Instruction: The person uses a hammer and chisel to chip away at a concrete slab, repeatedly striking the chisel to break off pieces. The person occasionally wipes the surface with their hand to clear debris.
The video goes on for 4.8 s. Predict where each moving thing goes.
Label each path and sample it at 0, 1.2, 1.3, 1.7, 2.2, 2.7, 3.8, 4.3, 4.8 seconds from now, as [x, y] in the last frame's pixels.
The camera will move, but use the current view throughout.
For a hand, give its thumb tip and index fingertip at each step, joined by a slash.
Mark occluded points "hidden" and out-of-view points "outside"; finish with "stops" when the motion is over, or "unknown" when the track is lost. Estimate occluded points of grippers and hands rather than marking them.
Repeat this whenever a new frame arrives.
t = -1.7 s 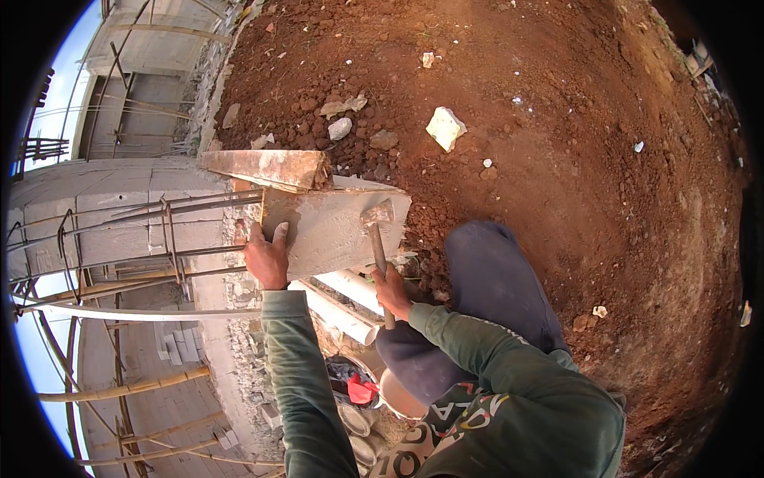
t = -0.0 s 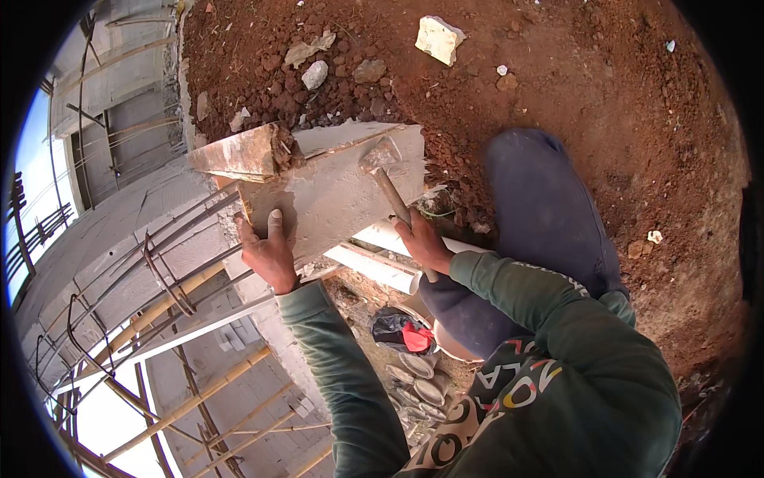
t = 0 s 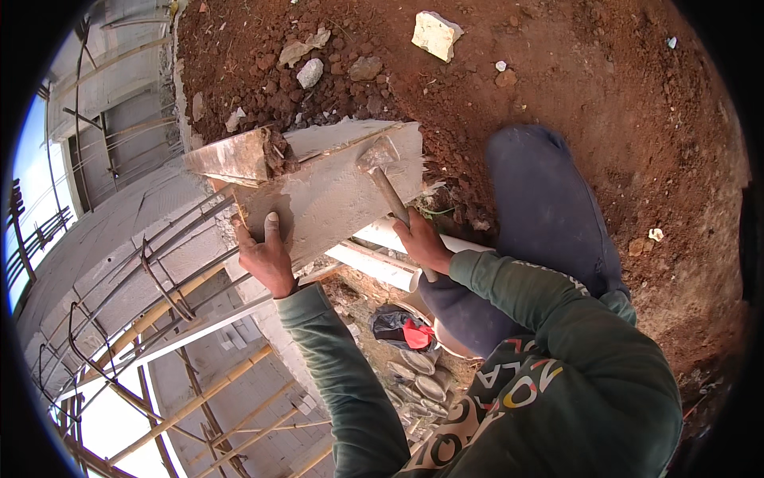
wooden-handled hatchet: [390, 196] [398, 196] [402, 190] [403, 174] [404, 170] [392, 172] [402, 156] [404, 170] [406, 177]
cement-stained plywood panel: [326, 195] [319, 211] [312, 216] [312, 216] [306, 211] [306, 189] [333, 190] stops
left hand: [272, 215]/[253, 220] [296, 238]/[258, 249] [357, 247]/[319, 253] [458, 286]/[428, 287] [365, 254]/[301, 260] [313, 235]/[262, 238] outside unknown
right hand: [393, 226]/[405, 225] [401, 225]/[412, 226] [405, 219]/[413, 223] [412, 194]/[421, 204] [405, 179]/[411, 193] [404, 190]/[418, 205] [401, 174]/[410, 181] [403, 189]/[409, 188] [403, 189]/[414, 194]

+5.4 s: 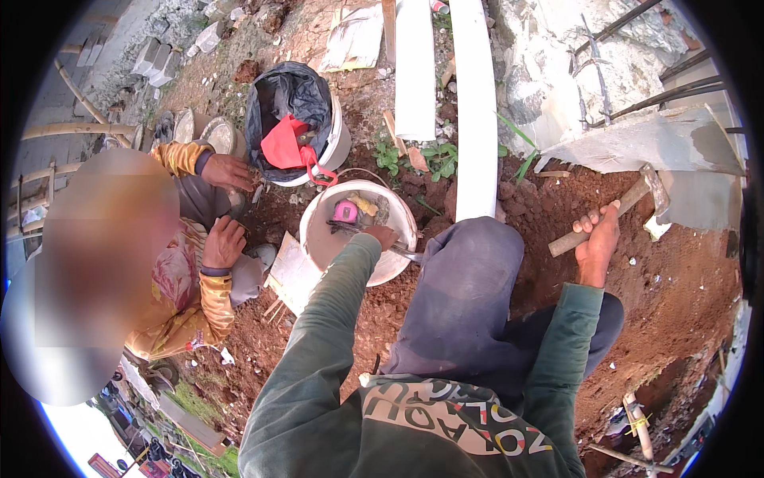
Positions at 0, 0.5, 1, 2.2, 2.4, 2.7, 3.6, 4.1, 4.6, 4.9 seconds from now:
wooden-handled hatchet: [623, 204] [622, 207] [625, 203] [614, 194] [614, 191] [619, 181] [578, 185] [565, 180] [562, 165] [560, 157]
cement-stained plywood panel: [645, 143] [645, 143] [645, 143] [645, 143] [645, 143] [645, 143] [645, 143] [645, 143] [645, 143] [636, 126]
small metal nail: hidden hidden hidden [494, 200] [575, 175] [578, 169] [588, 155] [593, 153] [629, 177] [629, 177]
left hand: [393, 238]/[387, 243] [380, 228]/[376, 221] [381, 228]/[379, 228] [494, 202]/[494, 206] [581, 176]/[580, 176] [597, 154]/[595, 153] [598, 142]/[594, 140] [599, 143]/[596, 144] [633, 169]/[644, 161] [691, 111]/[698, 81]
right hand: [617, 201]/[603, 210] [618, 201]/[605, 211] [619, 200]/[606, 209] [599, 194]/[587, 201] [600, 190]/[586, 195] [607, 179]/[590, 179] [565, 185]/[557, 184] [550, 178]/[539, 177] [549, 166]/[534, 164] [546, 155]/[532, 154]

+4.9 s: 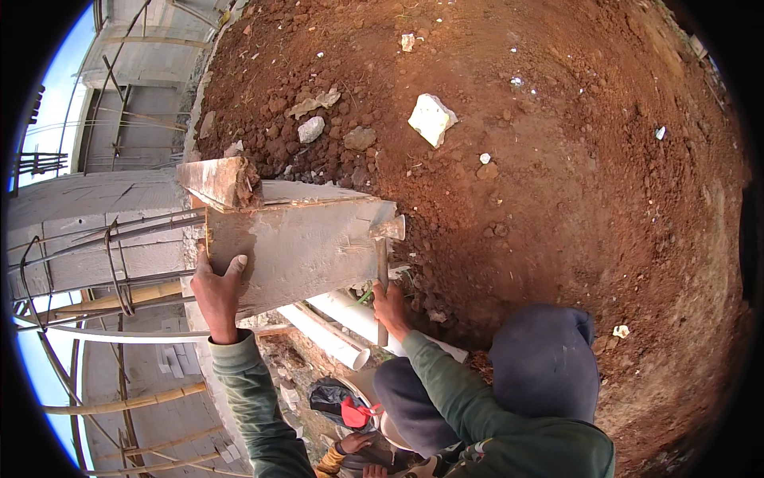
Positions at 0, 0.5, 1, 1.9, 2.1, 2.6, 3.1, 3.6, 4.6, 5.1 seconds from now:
wooden-handled hatchet: [382, 259] [381, 259] [416, 259] [429, 262] [395, 257] [404, 269] [368, 269] [366, 273] [371, 261] [385, 258]
small metal nail: [362, 220] [362, 220] [362, 220] [362, 220] [362, 220] [362, 220] [362, 220] [471, 280] [371, 235] [371, 232]
left hand: [236, 256]/[213, 253] [232, 249]/[214, 253] [244, 238]/[223, 246] [242, 238]/[218, 241] [241, 240]/[219, 245] [238, 240]/[213, 241] [443, 273]/[433, 270] [472, 282]/[467, 285] [360, 221]/[363, 221] [361, 215]/[364, 217]
right hand: [373, 282]/[376, 291] [369, 284]/[373, 288] [393, 279]/[393, 284] [391, 273]/[398, 282] [373, 275]/[382, 283] [391, 286]/[397, 299] [361, 281]/[361, 295] [359, 283]/[358, 298] [367, 287]/[360, 302] [378, 281]/[372, 291]

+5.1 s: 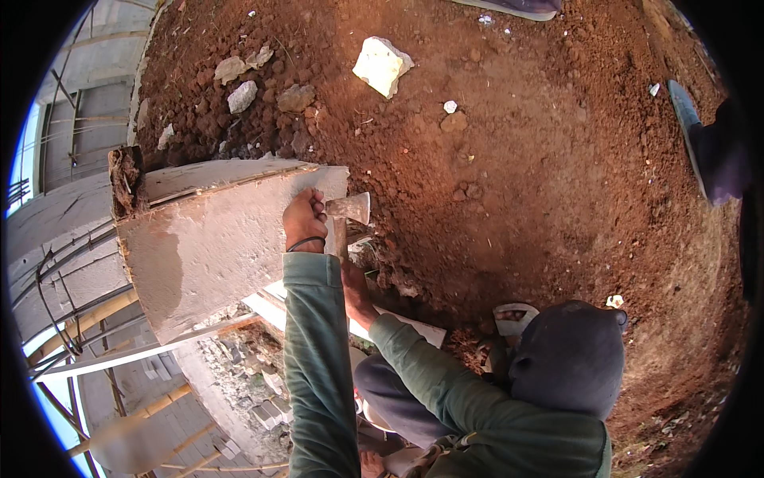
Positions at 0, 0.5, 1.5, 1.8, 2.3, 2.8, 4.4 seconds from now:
wooden-handled hatchet: [340, 233] [356, 229] [344, 241] [341, 239] [366, 233] [349, 221] [385, 238]
small metal nail: [322, 204] [322, 206] [309, 190] [309, 190] [309, 190] [309, 190] hidden
left hand: [308, 187]/[312, 188] [305, 188]/[309, 188] [295, 279]/[292, 250] [281, 262]/[293, 231] [284, 258]/[293, 229] stops
right hand: [335, 261]/[331, 272] [338, 245]/[335, 249] [340, 255]/[342, 275] [338, 257]/[338, 276] [347, 257]/[340, 270] [339, 248]/[332, 266] [360, 255]/[345, 263]

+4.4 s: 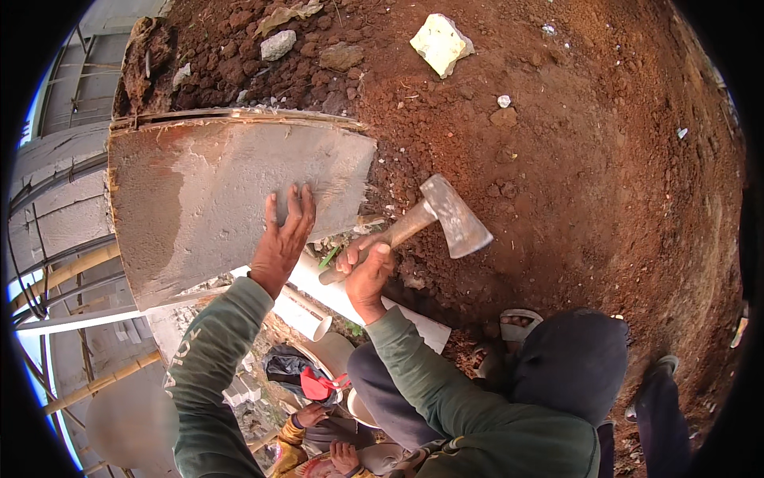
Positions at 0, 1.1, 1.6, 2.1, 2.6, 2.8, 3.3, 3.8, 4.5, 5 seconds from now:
wooden-handled hatchet: [412, 222] [368, 201] [375, 203] [372, 191] [376, 184] [376, 183] [376, 182] [377, 191] [372, 192] [371, 193]
small metal nail: hidden hidden hidden hidden hidden hidden hidden hidden [369, 400] [359, 243]
left hand: [295, 231]/[309, 200] [332, 282]/[328, 255] [407, 386]/[406, 382] [420, 367]/[420, 364] [431, 365]/[429, 359] [415, 354]/[415, 349] [401, 339]/[397, 339] [409, 361]/[413, 359] [373, 396]/[372, 393] [357, 243]/[366, 238]
right hand: [384, 236]/[363, 243] [371, 212]/[377, 238] [366, 188]/[378, 217] [367, 180]/[379, 208] [368, 171]/[380, 198] [368, 169]/[379, 198] [366, 169]/[379, 195] [368, 177]/[380, 204] [373, 198]/[388, 222] [372, 212]/[392, 233]

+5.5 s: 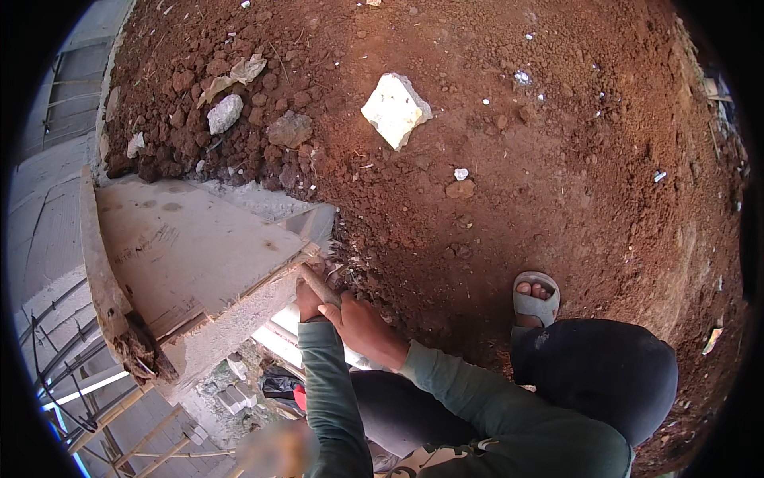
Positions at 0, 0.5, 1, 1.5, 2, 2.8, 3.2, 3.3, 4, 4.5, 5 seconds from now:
wooden-handled hatchet: [315, 283] [318, 309] [327, 294] [346, 301] [318, 261] [333, 284] [365, 255] [355, 252] [362, 249] [339, 259] [360, 263]
small metal nail: hidden hidden hidden hidden hidden hidden [337, 203] [335, 202] [337, 210] [318, 229] [318, 229]
left hand: [320, 261]/[321, 257] [316, 301]/[313, 292] [316, 355]/[315, 348] [325, 350]/[328, 344] [316, 284]/[320, 276] [323, 210]/[327, 203] [326, 200]/[329, 197] [326, 198]/[330, 195] [323, 199]/[327, 196] [291, 285]/[289, 255] unknown
right hand: [323, 307]/[344, 311] [315, 328]/[320, 347] [325, 357]/[327, 357] [330, 368]/[325, 353] [321, 312]/[325, 338] [340, 291]/[339, 315] [362, 272]/[357, 291] [358, 272]/[353, 286] [363, 264]/[362, 283] [340, 270]/[339, 288] [334, 286]/[343, 296]

